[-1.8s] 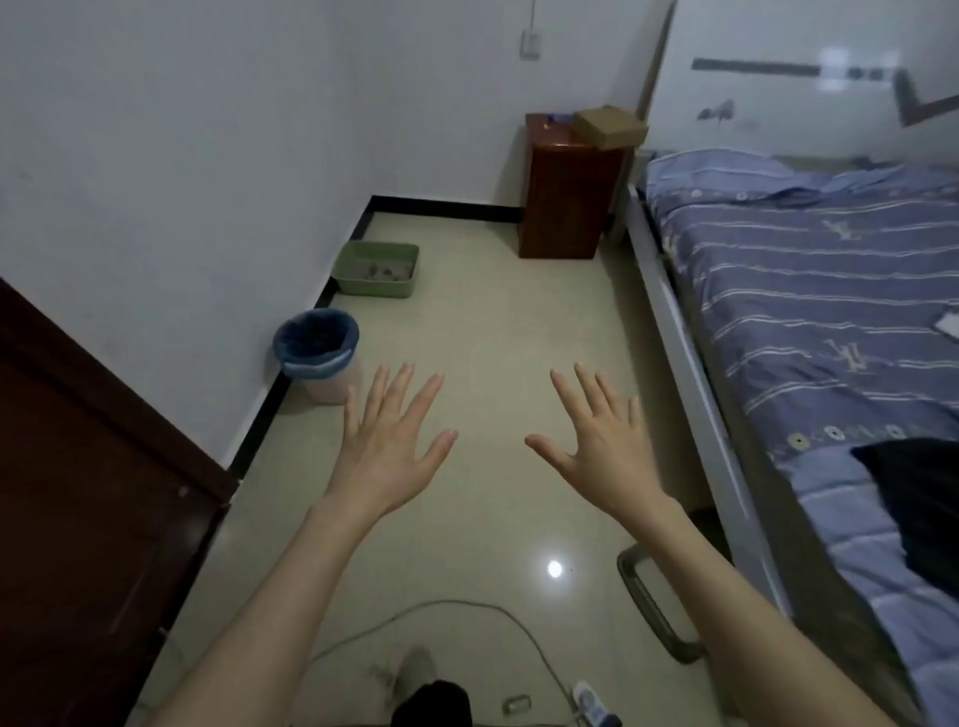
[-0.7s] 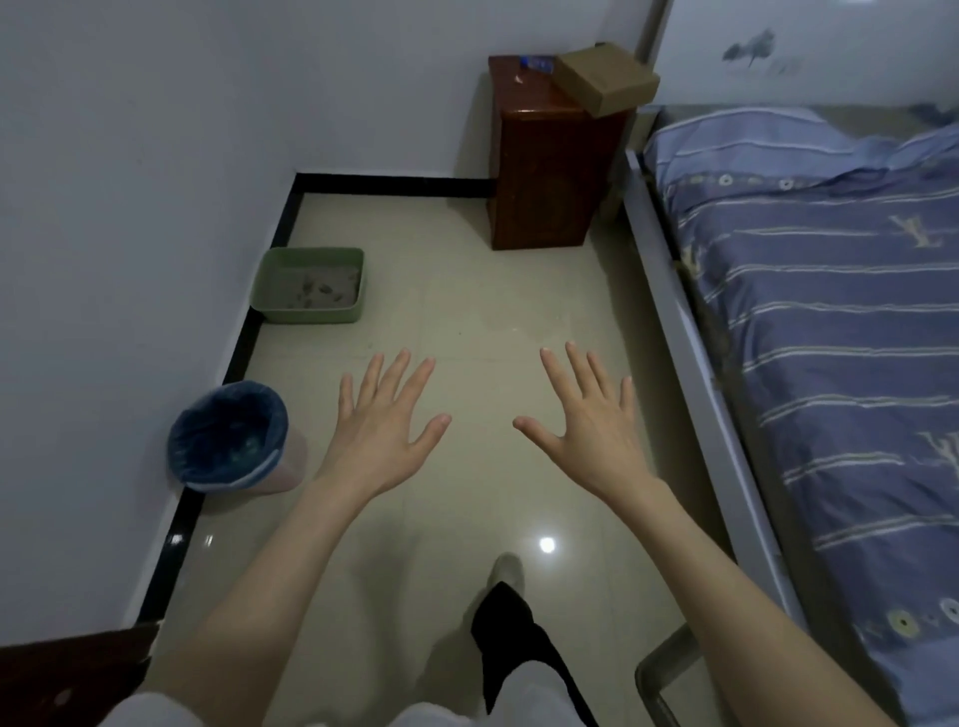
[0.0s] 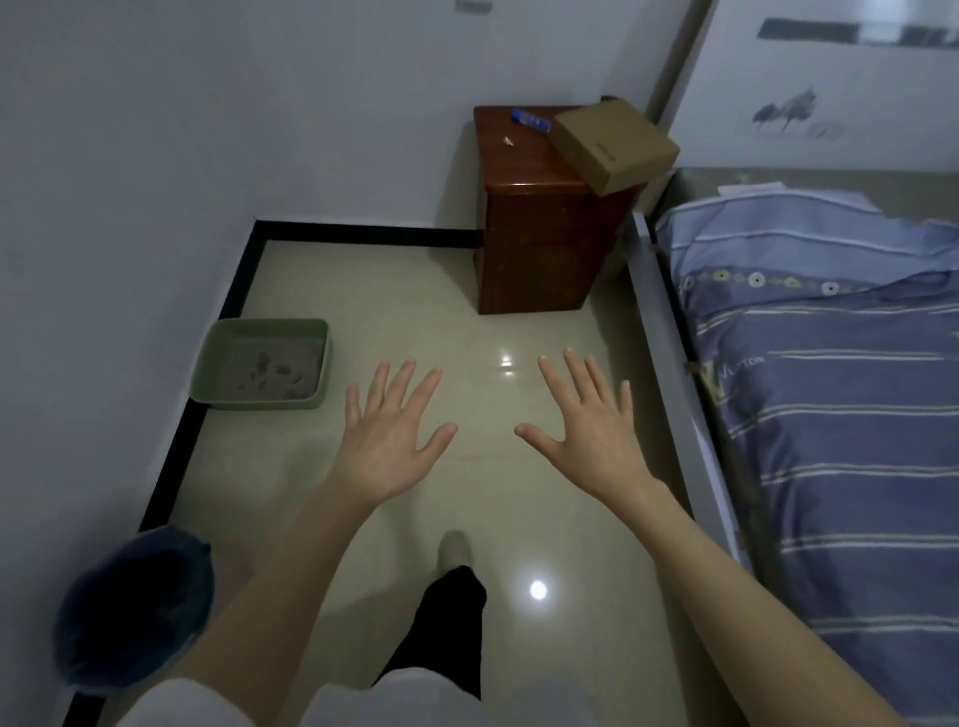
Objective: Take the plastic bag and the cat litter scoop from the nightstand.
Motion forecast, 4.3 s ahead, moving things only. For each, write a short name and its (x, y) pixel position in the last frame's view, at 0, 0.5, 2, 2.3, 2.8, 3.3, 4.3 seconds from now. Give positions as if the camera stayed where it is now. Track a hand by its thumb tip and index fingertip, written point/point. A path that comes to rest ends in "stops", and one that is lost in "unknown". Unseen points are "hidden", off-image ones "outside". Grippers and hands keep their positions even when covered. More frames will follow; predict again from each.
wooden nightstand door: (542, 262) (542, 262) (542, 262) (528, 266) (541, 286) (578, 302) (625, 307)
left hand: (452, 422)/(434, 362) (473, 242)/(460, 219) (504, 243)/(487, 226) (495, 251)/(486, 235) (506, 266)/(502, 272) (550, 311)/(546, 311) (513, 253)/(518, 222)
right hand: (516, 419)/(544, 349) (520, 249)/(541, 208) (526, 214)/(532, 180) (525, 216)/(532, 179) (524, 239)/(532, 222) (562, 292)/(565, 299) (640, 314)/(659, 301)

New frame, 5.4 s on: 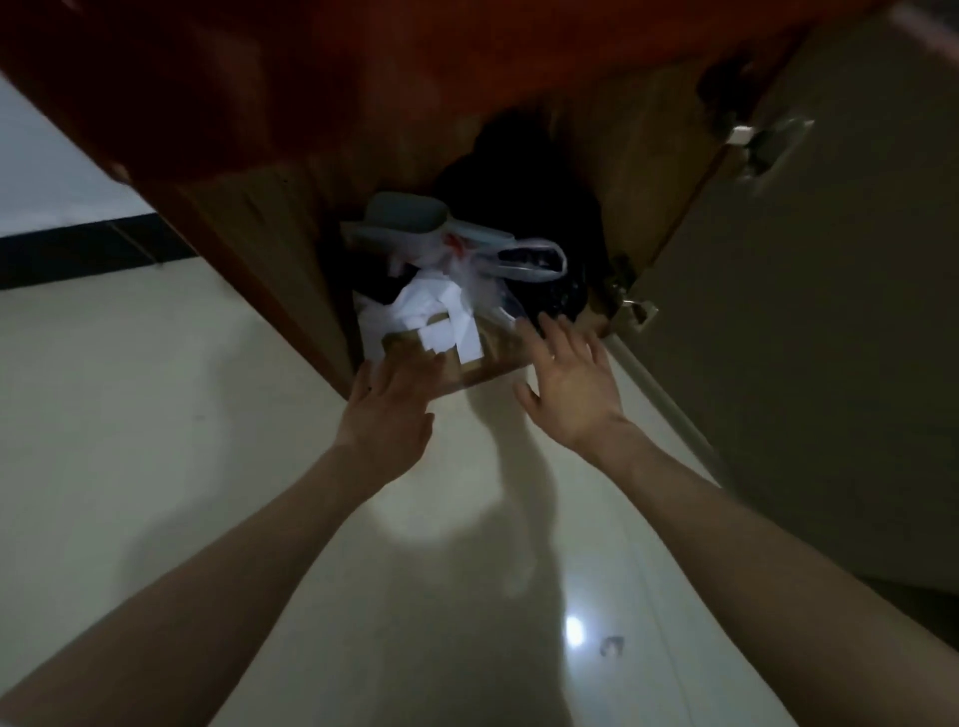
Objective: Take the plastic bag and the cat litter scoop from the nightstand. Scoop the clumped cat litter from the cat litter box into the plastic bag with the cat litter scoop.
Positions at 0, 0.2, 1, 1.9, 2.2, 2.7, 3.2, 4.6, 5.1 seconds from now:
clear plastic bag with red print: (482, 273) (482, 273) (450, 314) (147, 672) hidden hidden hidden hidden hidden
light blue litter scoop: (412, 222) (412, 222) (434, 237) (380, 324) hidden hidden hidden hidden hidden
left hand: (425, 419)/(437, 354) (437, 370)/(429, 347) (434, 350)/(434, 344) (266, 557)/(260, 612) unknown
right hand: (515, 376)/(524, 314) (486, 333)/(509, 269) (505, 263)/(508, 243) (535, 419)/(546, 419) unknown

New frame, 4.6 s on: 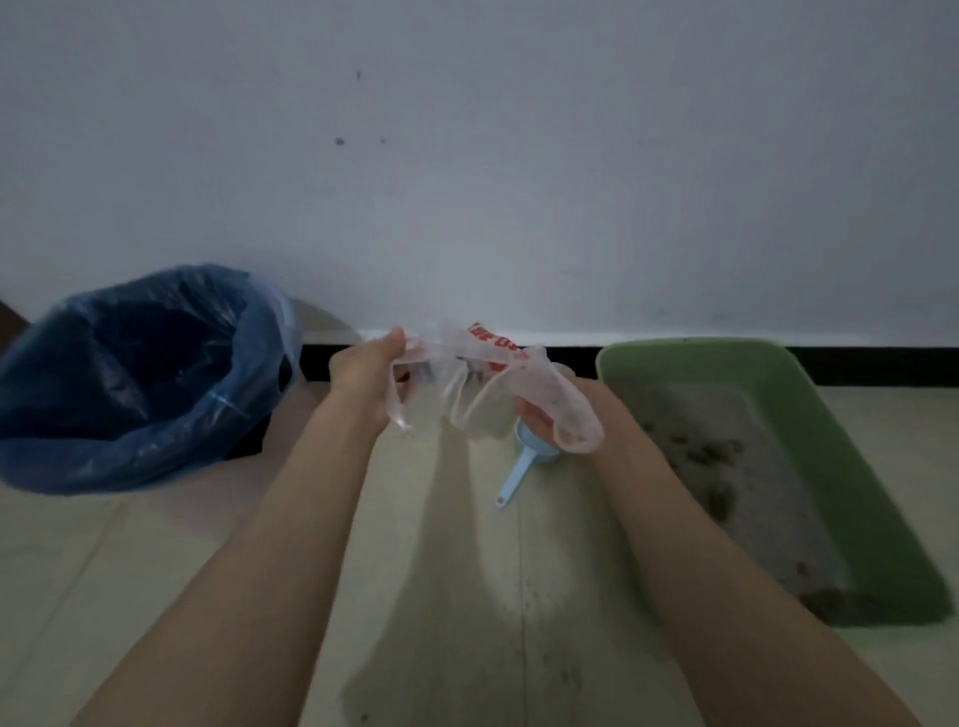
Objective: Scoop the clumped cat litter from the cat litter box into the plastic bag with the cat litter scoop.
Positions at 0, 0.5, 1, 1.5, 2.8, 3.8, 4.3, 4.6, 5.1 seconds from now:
clear plastic bag with red print: (477, 382) (513, 435) (479, 420) (494, 435) (499, 458) (490, 523) (514, 538) (507, 537) (498, 540)
left hand: (402, 334)/(416, 344) (454, 413)/(444, 397) (386, 361)/(367, 356) (376, 385)/(375, 378) (410, 428)/(410, 454) (437, 521)/(421, 531) (487, 546)/(505, 527) (484, 591)/(479, 510) (438, 514)/(445, 483)
right hand: (545, 377)/(535, 378) (629, 389)/(600, 403) (587, 418)/(585, 408) (633, 404)/(642, 417) (594, 418)/(616, 460) (571, 467)/(568, 428) (540, 508)/(529, 496) (544, 574)/(532, 491) (529, 430)/(529, 455)

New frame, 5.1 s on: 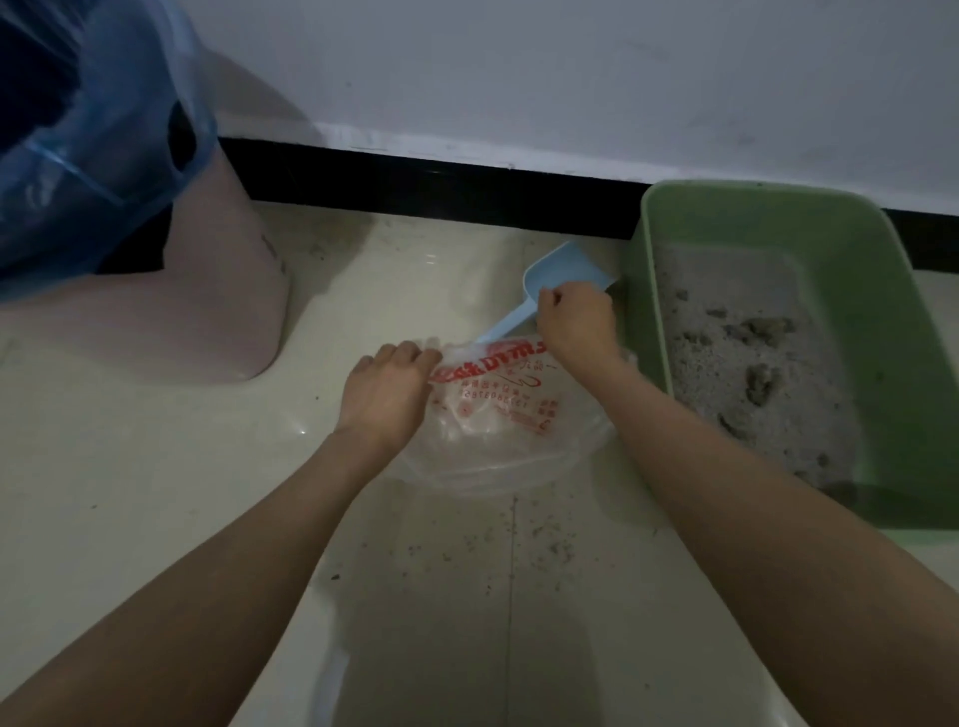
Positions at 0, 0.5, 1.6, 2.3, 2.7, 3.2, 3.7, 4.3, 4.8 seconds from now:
clear plastic bag with red print: (494, 412) (484, 439) (477, 380) (477, 380) (477, 380) (477, 380) (477, 380) (477, 380) (478, 367)
light blue litter scoop: (559, 276) (550, 265) (903, 402) (849, 407) (837, 407) (784, 363) (724, 336) (766, 341) (761, 321)
round litter clump: (760, 384) (760, 384) (760, 384) (760, 384) (760, 384) (699, 354) (673, 347) (703, 311) (747, 350)
left hand: (425, 378)/(436, 342) (414, 365)/(417, 354) (712, 442)/(684, 368) (693, 409)/(664, 344) (696, 410)/(666, 342) (693, 414)/(665, 342) (687, 420)/(665, 341) (687, 419)/(666, 341) (603, 420)/(580, 367)
right hand: (551, 283)/(546, 316) (524, 304)/(517, 307) outside (944, 417)/outside (920, 426)/(944, 467) (856, 354)/(896, 383) (792, 311)/(823, 343) (831, 375)/(843, 405) (838, 370)/(852, 413)

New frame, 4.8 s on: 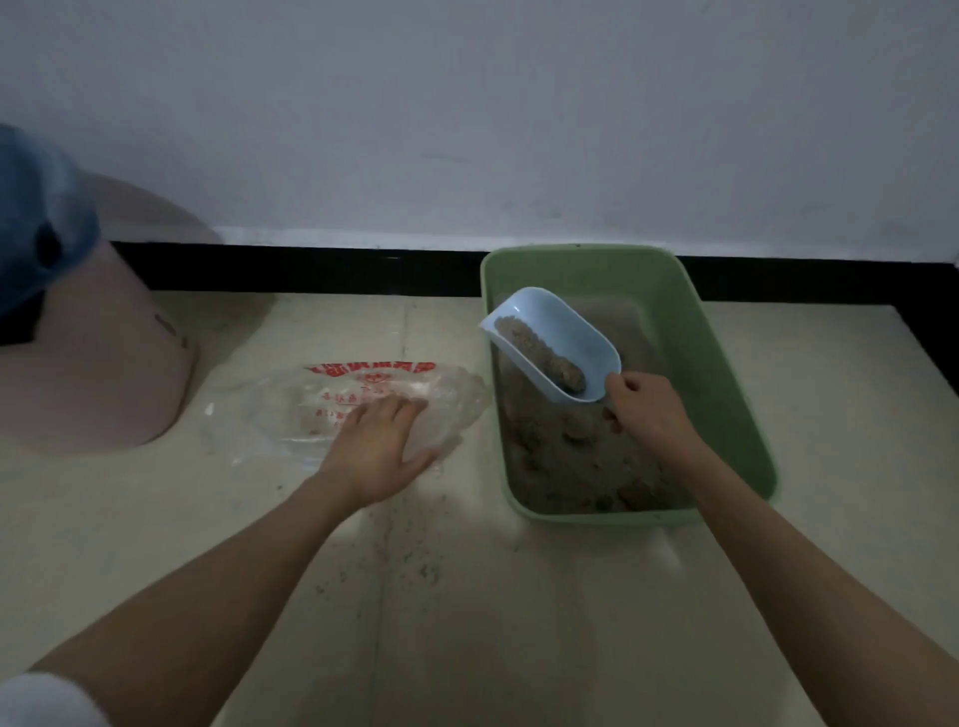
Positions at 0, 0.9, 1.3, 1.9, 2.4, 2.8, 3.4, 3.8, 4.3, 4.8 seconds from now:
clear plastic bag with red print: (345, 409) (332, 414) (356, 414) (413, 401) (386, 422) (391, 424) (396, 421) (396, 426) stops
light blue litter scoop: (554, 346) (413, 399) (531, 358) (653, 435) (601, 432) (607, 429) (600, 406) (588, 408) (557, 372) (568, 398)
round litter clump: (565, 373) (399, 425) stops
large oblong litter clump: (578, 429) (578, 429) (578, 429) (578, 429) (557, 404) (558, 403) (552, 395) (527, 387) (525, 380) (536, 388)
left hand: (434, 440)/(421, 399) (298, 463)/(310, 443) (363, 460)/(310, 438) (423, 433)/(419, 405) (298, 425)/(312, 441) (334, 418)/(305, 409) (347, 378)/(337, 373) (339, 387)/(336, 387) (345, 391)/(341, 393) (348, 401)/(352, 404)
right hand: (608, 377)/(615, 409) (450, 376)/(463, 384) (587, 378)/(595, 400) (714, 430)/(731, 438) (645, 442)/(650, 457) (657, 439)/(663, 452) (652, 392)/(656, 408) (638, 407)/(642, 426) (606, 356)/(607, 355) (611, 388)/(611, 415)

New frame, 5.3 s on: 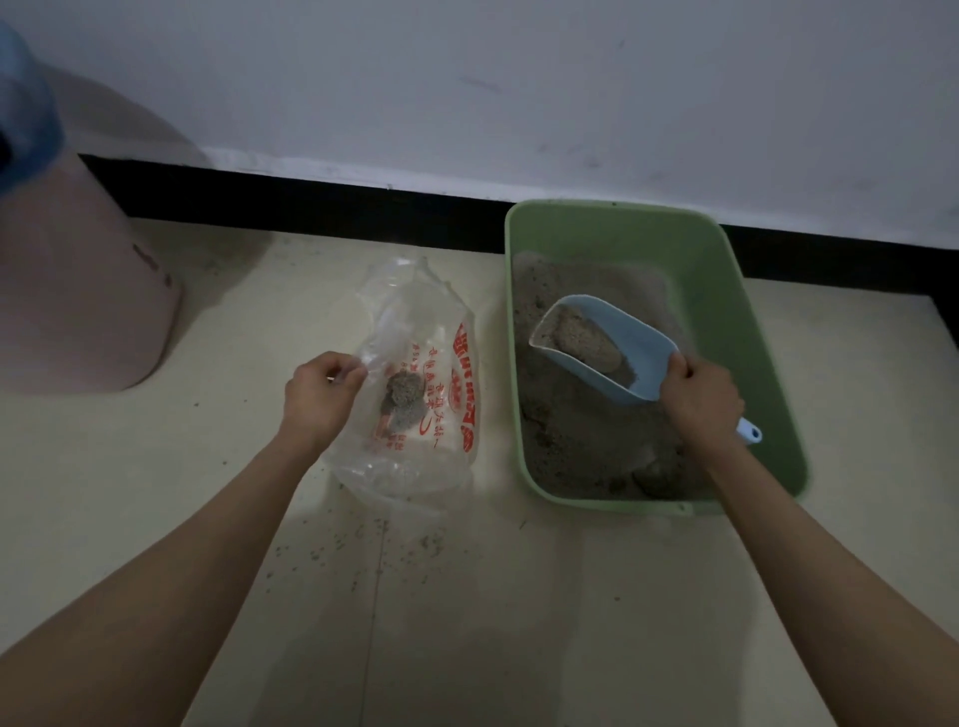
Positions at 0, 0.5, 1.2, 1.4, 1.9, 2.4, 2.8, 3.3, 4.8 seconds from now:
light blue litter scoop: (611, 349) (455, 345) (536, 330) (631, 377) (596, 424) (587, 408) (592, 399) (579, 351) (722, 365)
large oblong litter clump: (587, 342) (447, 353) (400, 384) (400, 384) (400, 384) (400, 384) (400, 384) (400, 384) hidden
small litter clump: (536, 409) (536, 409) (536, 409) (536, 409) (536, 408) (551, 397) (615, 418) (611, 378) hidden
left hand: (360, 368)/(364, 368) (332, 358)/(338, 361) (343, 354)/(347, 359) (356, 364)/(359, 365) (369, 366)/(370, 366) (372, 372)/(375, 372) (367, 370)/(370, 370) (332, 359)/(334, 362) (462, 351)/(457, 331)
right hand: (676, 352)/(665, 388) (516, 308)/(519, 324) (605, 294)/(614, 344) (703, 345)/(715, 386) (650, 406)/(656, 420) (631, 393)/(642, 424) (640, 397)/(638, 432) (641, 349)/(637, 392) (788, 368)/(797, 391)

